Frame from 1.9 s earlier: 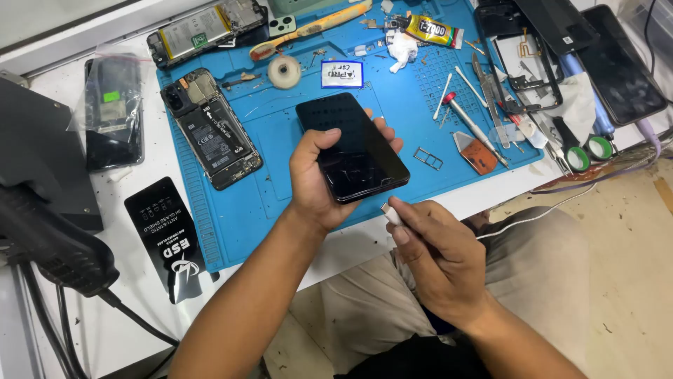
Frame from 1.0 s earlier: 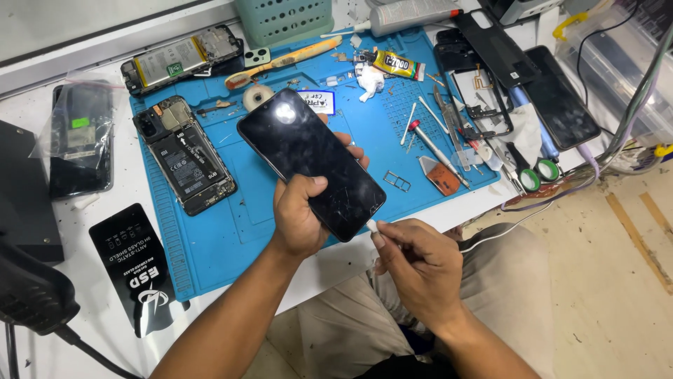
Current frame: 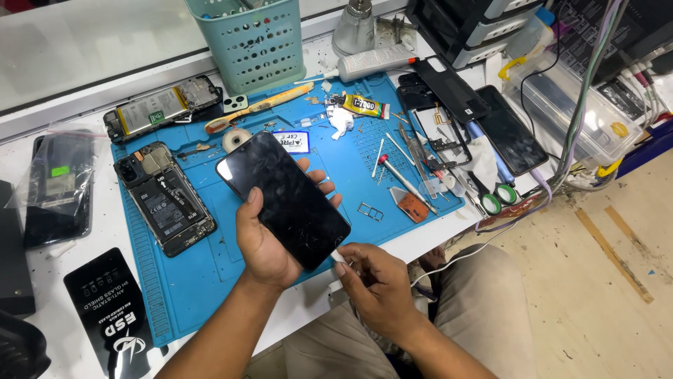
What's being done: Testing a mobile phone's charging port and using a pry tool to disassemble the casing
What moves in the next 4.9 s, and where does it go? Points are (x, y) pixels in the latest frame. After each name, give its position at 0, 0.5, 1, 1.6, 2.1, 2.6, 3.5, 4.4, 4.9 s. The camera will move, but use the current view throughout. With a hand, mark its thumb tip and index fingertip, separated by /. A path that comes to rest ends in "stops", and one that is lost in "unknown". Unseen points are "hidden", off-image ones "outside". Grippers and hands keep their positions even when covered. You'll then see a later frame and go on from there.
black smartphone with cracked screen: (284, 200) (283, 200) (283, 200) (287, 199) (288, 199) (290, 202) (291, 196) (298, 196) (298, 198)
black phone back cover: (452, 88) (452, 88) (452, 88) (452, 88) (452, 88) (452, 88) (461, 89) (434, 89) (433, 90)
left hand: (256, 190)/(306, 164) (257, 191)/(305, 164) (259, 191)/(307, 164) (263, 190)/(309, 165) (264, 190)/(309, 164) (262, 190)/(312, 167) (262, 190)/(307, 162) (271, 190)/(316, 162) (271, 192)/(317, 164)
right hand: (339, 265)/(337, 252) (338, 266)/(337, 251) (337, 266)/(338, 250) (339, 267)/(339, 249) (340, 265)/(340, 250) (352, 270)/(351, 249) (473, 157)/(470, 147) (426, 149)/(423, 140) (426, 150)/(423, 140)

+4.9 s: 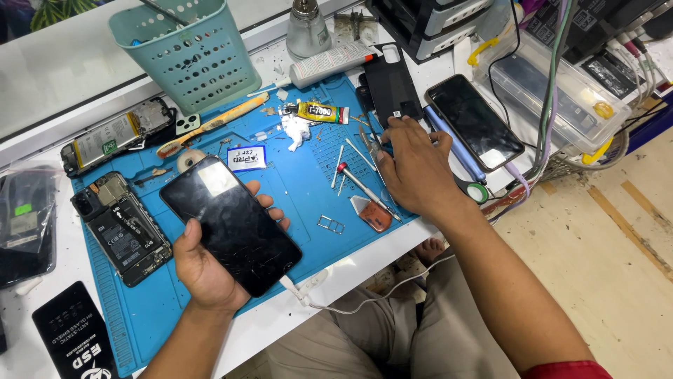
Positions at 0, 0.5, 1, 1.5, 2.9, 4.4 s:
black smartphone with cracked screen: (231, 225) (230, 228) (222, 229) (219, 229) (208, 232) (212, 231)
left hand: (194, 225)/(254, 186) (194, 226)/(255, 188) (184, 226)/(247, 188) (179, 225)/(242, 188) (183, 238)/(250, 202) (185, 238)/(251, 199)
right hand: (384, 154)/(383, 143) (359, 194)/(357, 172) (293, 292)/(294, 269) (289, 299)/(292, 289) (289, 297)/(289, 286) (291, 296)/(289, 280)

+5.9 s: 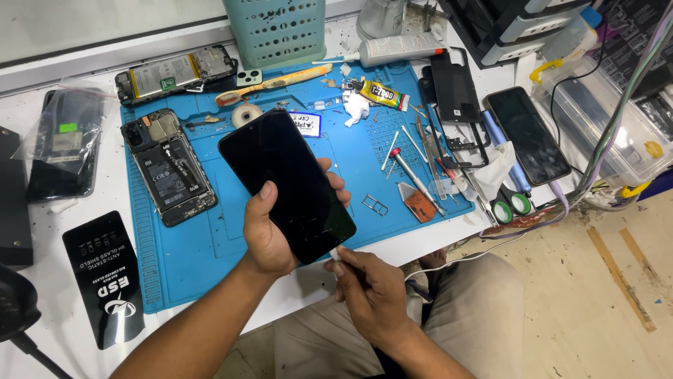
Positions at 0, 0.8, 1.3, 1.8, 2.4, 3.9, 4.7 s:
black smartphone with cracked screen: (287, 186) (282, 186) (278, 188) (272, 181) (271, 182) (288, 176) (292, 176)
left hand: (270, 188)/(326, 165) (266, 174)/(317, 166) (255, 176)/(310, 164) (236, 163)/(296, 152) (244, 169)/(301, 153) (302, 174)/(318, 163) (303, 167)/(313, 161)
right hand: (340, 267)/(338, 251) (341, 264)/(340, 246) (343, 265)/(338, 242) (350, 258)/(349, 236) (339, 260)/(341, 239) stops

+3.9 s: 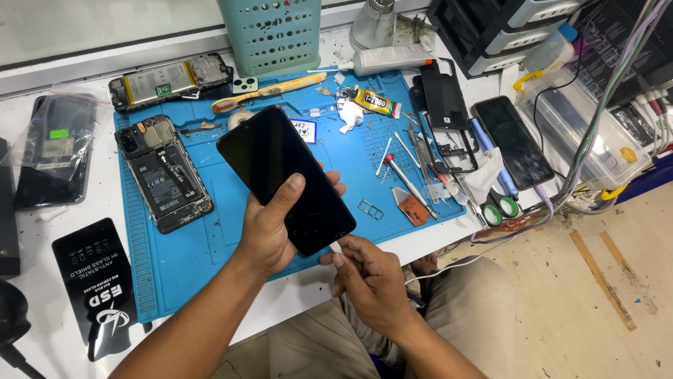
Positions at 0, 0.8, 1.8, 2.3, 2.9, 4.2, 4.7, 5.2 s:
left hand: (300, 178)/(315, 167) (301, 172)/(310, 166) (312, 174)/(310, 172) (301, 175)/(307, 172) (300, 176)/(308, 174) (267, 169)/(300, 163) (253, 165)/(314, 156) (260, 167)/(311, 159)
right hand: (338, 258)/(333, 244) (337, 262)/(335, 239) (342, 258)/(338, 240) (339, 258)/(339, 236) (340, 255)/(335, 239) (333, 257)/(332, 261) (332, 250)/(327, 271) (330, 251)/(326, 271)

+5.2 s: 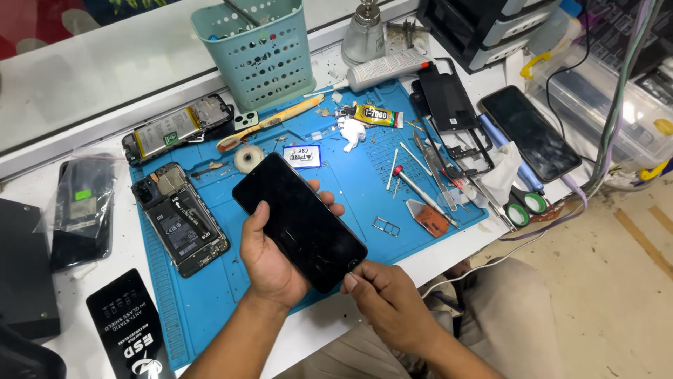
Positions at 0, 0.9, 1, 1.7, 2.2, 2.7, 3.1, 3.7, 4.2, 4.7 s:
right hand: (348, 276)/(346, 297) (360, 277)/(356, 293) (362, 278)/(357, 296) (357, 277)/(350, 295) (355, 276)/(349, 293) stops

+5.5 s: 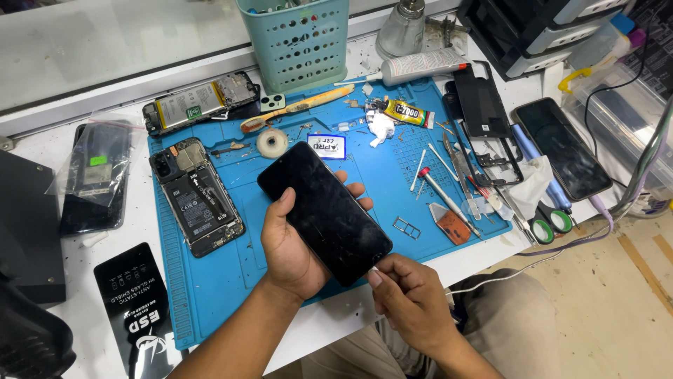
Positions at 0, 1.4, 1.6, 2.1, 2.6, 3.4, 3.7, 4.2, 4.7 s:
black smartphone with cracked screen: (325, 213) (325, 214) (325, 214) (325, 214) (323, 215) (321, 210) (314, 214) (269, 194) (236, 206)
white charging cable: (375, 270) (376, 269) (376, 269) (376, 269) (376, 274) (379, 269) (380, 266) (375, 271) (326, 270)
left hand: (292, 191)/(341, 178) (293, 190)/(341, 178) (292, 190)/(340, 177) (292, 190)/(340, 177) (291, 190)/(339, 178) (289, 195)/(339, 171) (291, 198)/(331, 171) (239, 180)/(274, 169) (272, 198)/(221, 171)
right hand: (373, 272)/(375, 289) (374, 272)/(376, 285) (374, 272)/(376, 285) (375, 271)/(376, 281) (365, 280)/(376, 268) (369, 269)/(374, 268) (373, 266)/(373, 266) (360, 270)/(346, 230) (330, 250)/(323, 185)

